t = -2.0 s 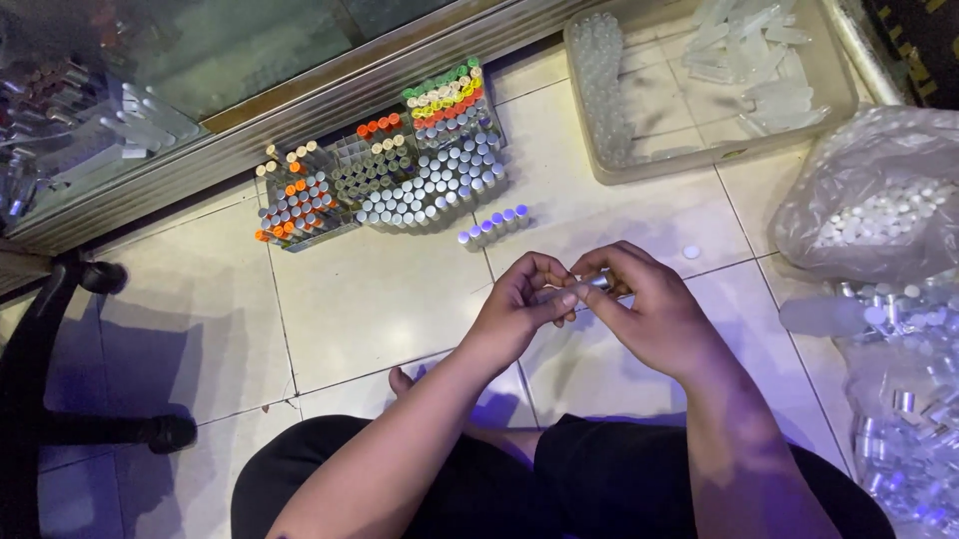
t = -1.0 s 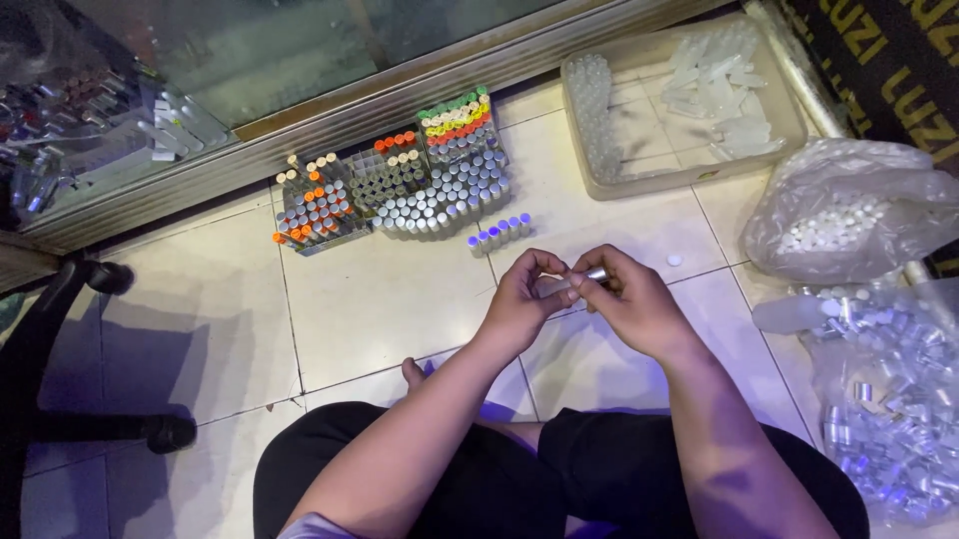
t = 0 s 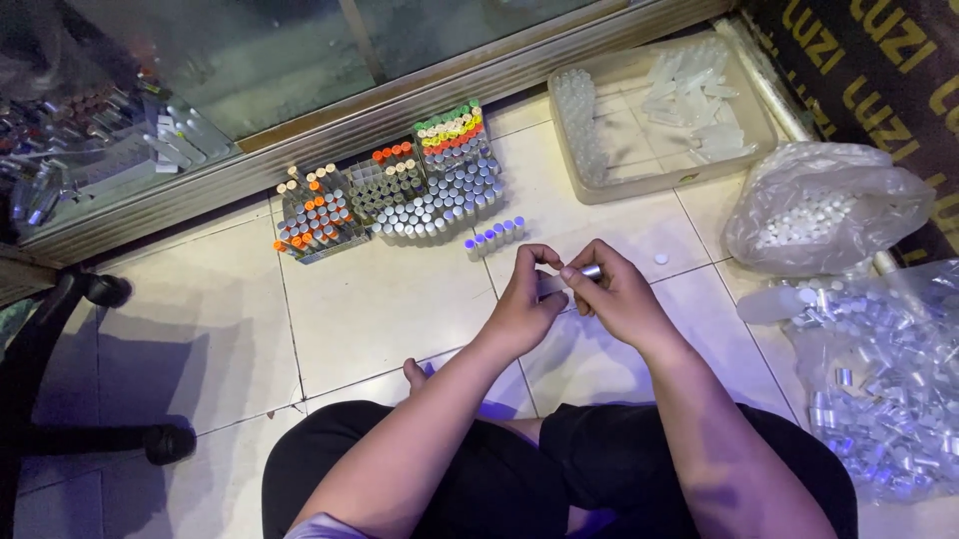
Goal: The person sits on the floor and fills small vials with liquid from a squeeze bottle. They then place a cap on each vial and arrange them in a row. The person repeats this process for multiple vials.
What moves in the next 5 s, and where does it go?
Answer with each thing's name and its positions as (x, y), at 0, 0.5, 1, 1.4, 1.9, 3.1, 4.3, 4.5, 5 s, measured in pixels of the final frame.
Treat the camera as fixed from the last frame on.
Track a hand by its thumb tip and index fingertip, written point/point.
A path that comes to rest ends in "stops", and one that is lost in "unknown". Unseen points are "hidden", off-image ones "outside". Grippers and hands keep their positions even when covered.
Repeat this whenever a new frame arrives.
small frosted vial: (554, 280) (625, 259) (573, 284) (533, 303) (550, 302) (556, 297) (547, 299) (574, 277) (557, 283)
silver metal cap: (589, 271) (671, 254) (600, 292) (556, 301) hidden (596, 289) (591, 296) (622, 277) (602, 290)
left hand: (562, 298)/(554, 263) (530, 254)/(515, 232) (462, 231)/(525, 226) (519, 247)/(558, 269) (538, 273)/(553, 238) (481, 239)/(536, 241) (455, 237)/(516, 227) (457, 238)/(513, 234) (448, 238)/(512, 235)
right hand: (569, 273)/(571, 274) (640, 250)/(652, 247) (575, 286)/(582, 280) (528, 296)/(534, 297) (551, 283)/(545, 295) (573, 293)/(574, 285) (567, 287)/(567, 291) (584, 274)/(597, 276) (575, 281)/(585, 292)

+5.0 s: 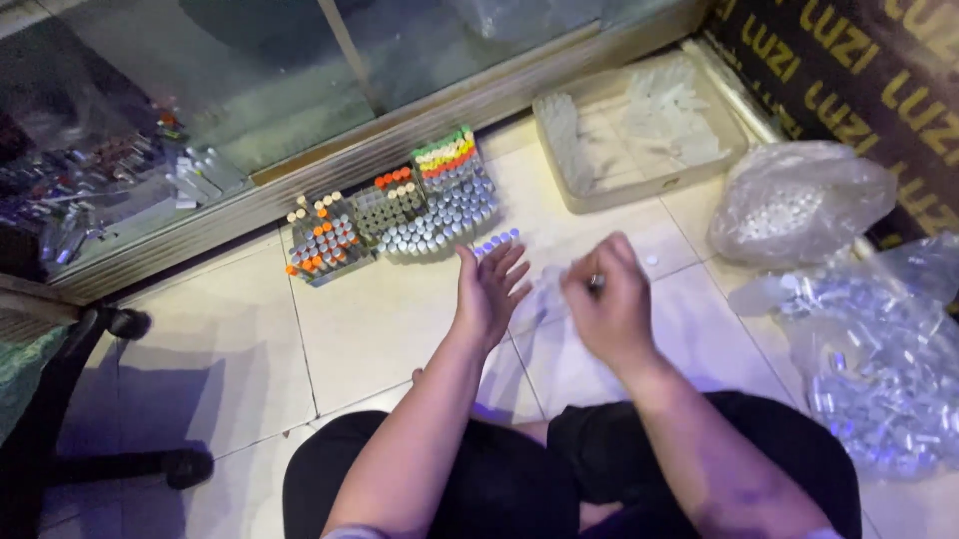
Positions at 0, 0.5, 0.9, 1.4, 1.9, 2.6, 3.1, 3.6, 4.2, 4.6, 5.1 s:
small frosted vial: (553, 279) (559, 277) (544, 269) (550, 285) (556, 302) (532, 322) (535, 319) (584, 295) (551, 318) (530, 333) (529, 331)
silver metal cap: (595, 281) (604, 276) (589, 267) (557, 291) (594, 300) (565, 317) (572, 315) (629, 286) (567, 318) (561, 328) (596, 314)
left hand: (451, 246)/(510, 243) (445, 250)/(503, 247) (434, 244)/(500, 237) (461, 252)/(513, 238) (440, 269)/(486, 243) (481, 267)/(538, 258) (492, 271)/(559, 257) (419, 251)/(466, 223) (503, 266)/(550, 260) (498, 277)/(549, 267) (436, 270)/(484, 252)
right hand: (570, 276)/(579, 285) (579, 270)/(588, 274) (557, 266)/(561, 260) (538, 292)/(530, 280) (560, 294)/(569, 296) (537, 322)/(546, 323) (538, 324)/(553, 324) (604, 270)/(612, 271) (539, 324)/(544, 321) (528, 331)/(539, 326) (570, 328)/(574, 327)

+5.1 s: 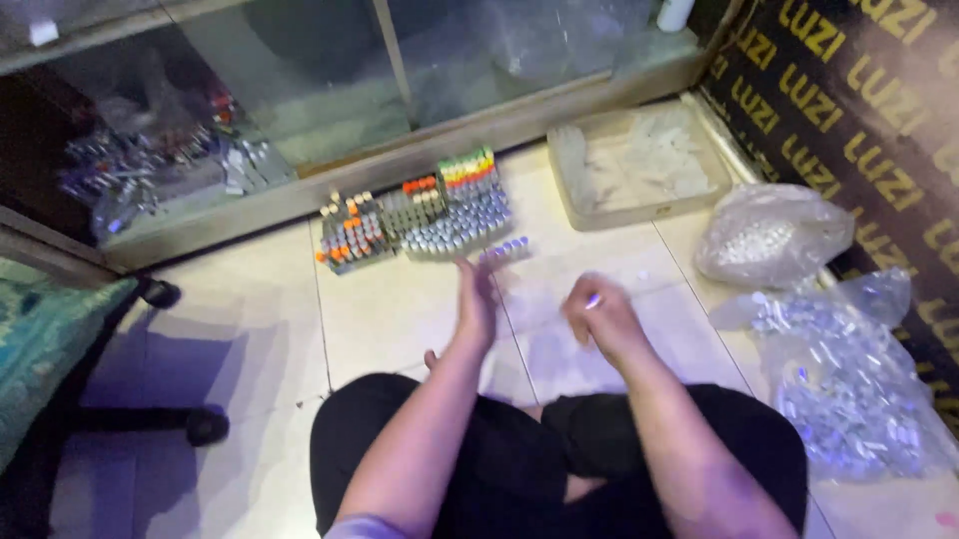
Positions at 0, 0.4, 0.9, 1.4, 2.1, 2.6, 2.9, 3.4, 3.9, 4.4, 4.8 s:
small frosted vial: (532, 313) (532, 311) (531, 308) (537, 307) (533, 307) (531, 308) (538, 322) (539, 323) (541, 323) (575, 295) (580, 296)
silver metal cap: (592, 301) (602, 300) (561, 303) (567, 306) (563, 301) (558, 303) (567, 325) (581, 321) (573, 318) (610, 297) (616, 303)
left hand: (456, 254)/(497, 245) (453, 258)/(492, 243) (501, 252)/(536, 247) (537, 272)/(530, 256) (486, 249)/(512, 246) (510, 252)/(552, 261) (475, 268)/(509, 257) (485, 265)/(516, 247) (499, 268)/(550, 259) (441, 252)/(474, 233) (446, 248)/(487, 233)
right hand: (569, 312)/(572, 311) (573, 304)/(577, 307) (530, 306)/(540, 308) (537, 301)/(546, 302) (533, 307)/(544, 305) (530, 299)/(539, 297) (558, 307)/(564, 312) (558, 315)/(560, 314) (537, 321)/(552, 325) (577, 287)/(592, 296) (582, 289)/(591, 295)

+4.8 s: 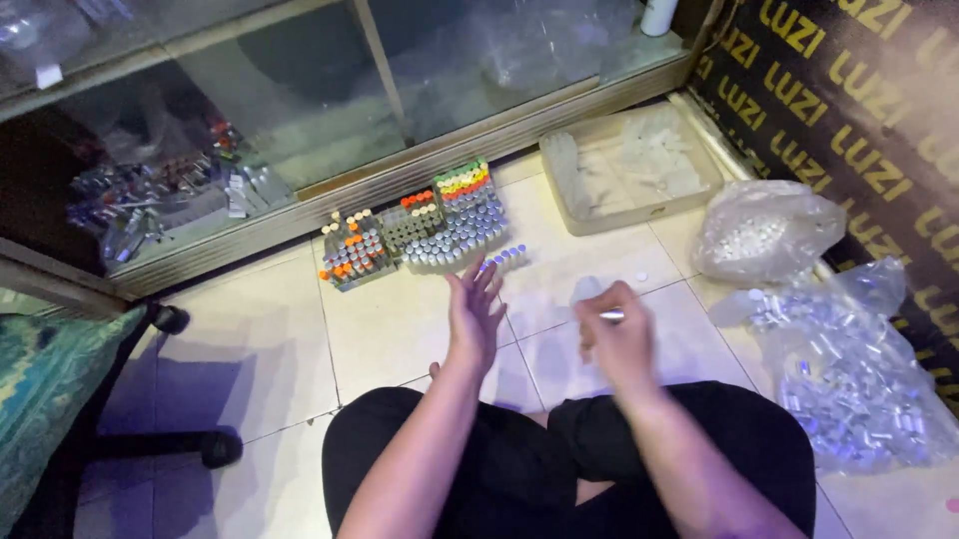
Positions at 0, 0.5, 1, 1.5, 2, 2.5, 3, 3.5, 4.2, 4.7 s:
small frosted vial: (575, 311) (539, 326) (546, 322) (553, 319) (561, 322) (541, 324) (545, 319) (549, 314) (554, 306) (557, 301)
silver metal cap: (611, 316) (573, 325) (581, 322) (588, 318) (595, 315) (583, 315) (570, 316) hidden hidden hidden
left hand: (443, 274)/(482, 256) (486, 274)/(536, 260) (488, 265)/(520, 258) (489, 280)/(532, 272) (469, 269)/(501, 259) (496, 274)/(537, 262) (468, 259)/(501, 249) (467, 279)/(531, 257) (494, 279)/(543, 279) (485, 276)/(524, 270)
right hand: (577, 305)/(586, 310) (549, 317)/(557, 323) (552, 324)/(553, 336) (560, 310)/(578, 308) (568, 306)/(578, 309) (551, 311)/(558, 314) (548, 301)/(557, 315) (555, 301)/(573, 299) (554, 319)/(562, 321) (562, 308)/(569, 312)

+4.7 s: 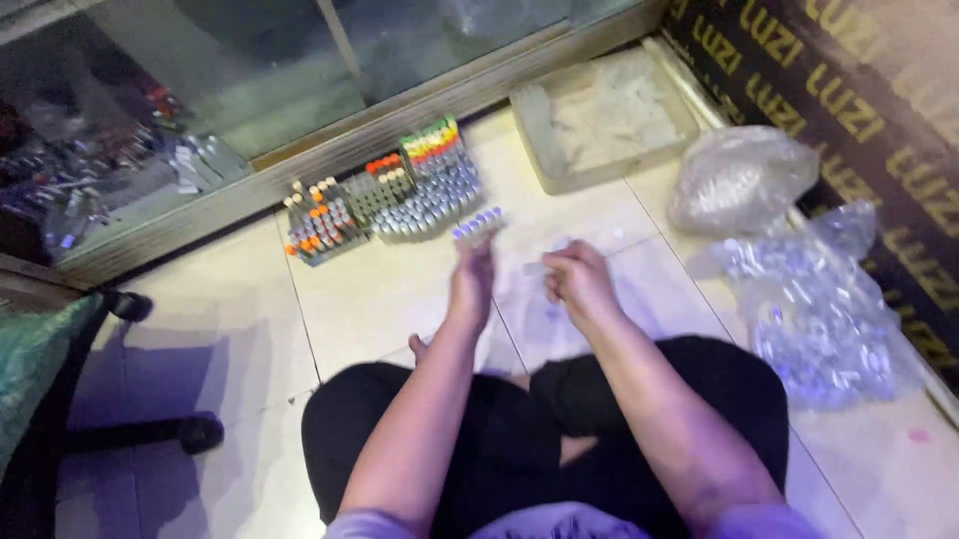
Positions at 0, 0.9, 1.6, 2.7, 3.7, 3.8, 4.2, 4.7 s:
small frosted vial: (538, 268) (527, 285) (546, 259) (526, 272) (525, 273) (529, 263) (516, 257) (498, 243)
silver metal cap: hidden (561, 287) hidden (551, 257) (544, 260) (562, 234) (547, 252) (526, 276)
left hand: (464, 245)/(504, 237) (453, 245)/(493, 240) (462, 240)/(487, 233) (535, 283)/(528, 264) (521, 269)/(534, 284) (517, 265)/(532, 280) (507, 260)/(516, 262) (492, 250)/(507, 248)
right hand: (543, 275)/(550, 278) (546, 272)/(559, 273) (552, 257)/(571, 259) (532, 257)/(539, 250) (540, 261)/(541, 241) (556, 242)/(548, 230) (528, 255)/(506, 237) (498, 273)/(471, 236)

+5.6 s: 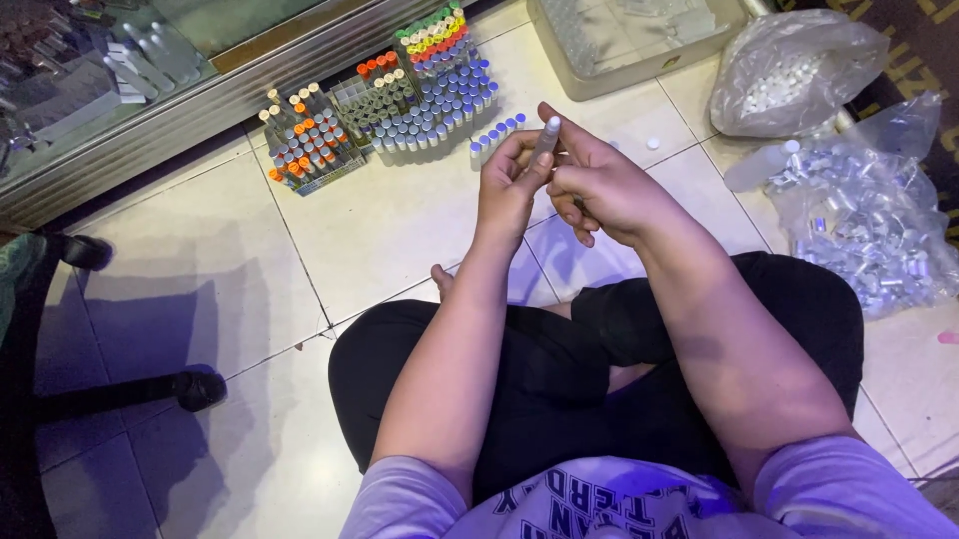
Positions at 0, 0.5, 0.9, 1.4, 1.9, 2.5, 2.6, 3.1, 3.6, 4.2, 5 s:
small frosted vial: (545, 142) (546, 148) (542, 154) (542, 168) (541, 171) (575, 193) (577, 193) (577, 198) (570, 197) stops
silver metal cap: hidden hidden hidden hidden hidden (612, 168) (610, 171) (602, 187) (596, 185) stops
left hand: (547, 153)/(549, 133) (563, 162)/(545, 144) (561, 160)/(535, 157) (553, 157)/(533, 180) (548, 169)/(528, 178) (597, 203)/(584, 184) (597, 203)/(588, 184) (600, 200)/(594, 186) (592, 197)/(586, 185) stops
right hand: (556, 193)/(540, 120) (558, 203)/(552, 125) (560, 218)/(553, 142) (565, 233)/(552, 156) (570, 251)/(545, 191) (608, 181)/(602, 155) (610, 183)/(600, 162) (601, 181)/(606, 180) (606, 188)/(594, 171) (604, 176)/(607, 204) (605, 182)/(599, 180)

